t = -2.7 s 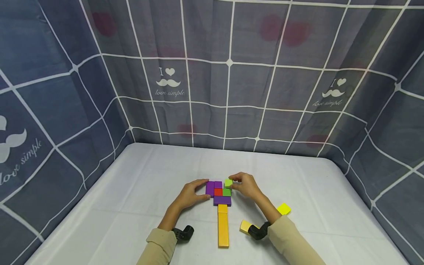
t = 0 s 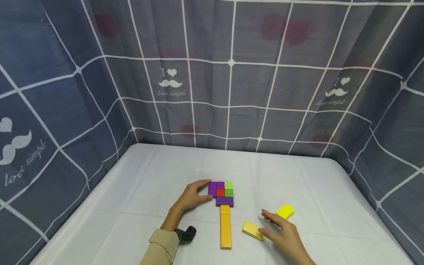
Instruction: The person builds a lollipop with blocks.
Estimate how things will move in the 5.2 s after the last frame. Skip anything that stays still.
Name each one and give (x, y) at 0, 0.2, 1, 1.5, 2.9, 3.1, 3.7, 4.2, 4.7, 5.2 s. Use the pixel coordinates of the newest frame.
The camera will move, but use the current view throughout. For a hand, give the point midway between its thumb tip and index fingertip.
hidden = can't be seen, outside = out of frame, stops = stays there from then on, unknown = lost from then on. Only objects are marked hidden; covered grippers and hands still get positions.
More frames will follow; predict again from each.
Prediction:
pale yellow rectangular block: (252, 230) (252, 230) (255, 231) (259, 218) (226, 174) (225, 176) stops
right hand: (259, 222) (259, 230) (258, 236) (263, 222) (228, 174) (227, 176) (227, 179) (227, 179) (228, 179) (233, 186)

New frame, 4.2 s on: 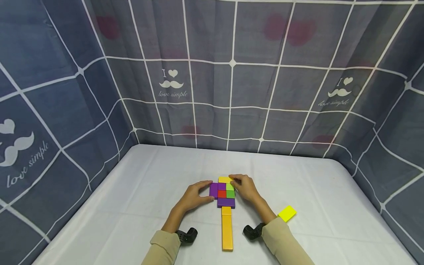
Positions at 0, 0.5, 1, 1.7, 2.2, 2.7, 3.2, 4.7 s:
bright yellow rectangular block: (288, 214) (288, 214) (288, 214) (288, 214) (288, 214) (288, 214) (286, 217) (261, 186)
right hand: (229, 180) (229, 180) (235, 188) (283, 207) (291, 213) (290, 219) (289, 221) (263, 189)

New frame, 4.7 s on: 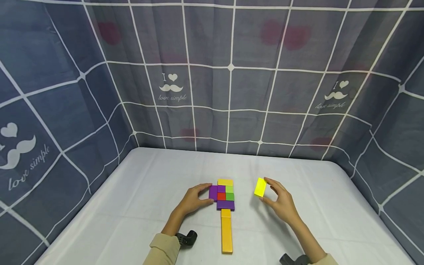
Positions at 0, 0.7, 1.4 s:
bright yellow rectangular block: (260, 188) (243, 190) (239, 194)
right hand: (262, 190) (245, 191) (240, 195)

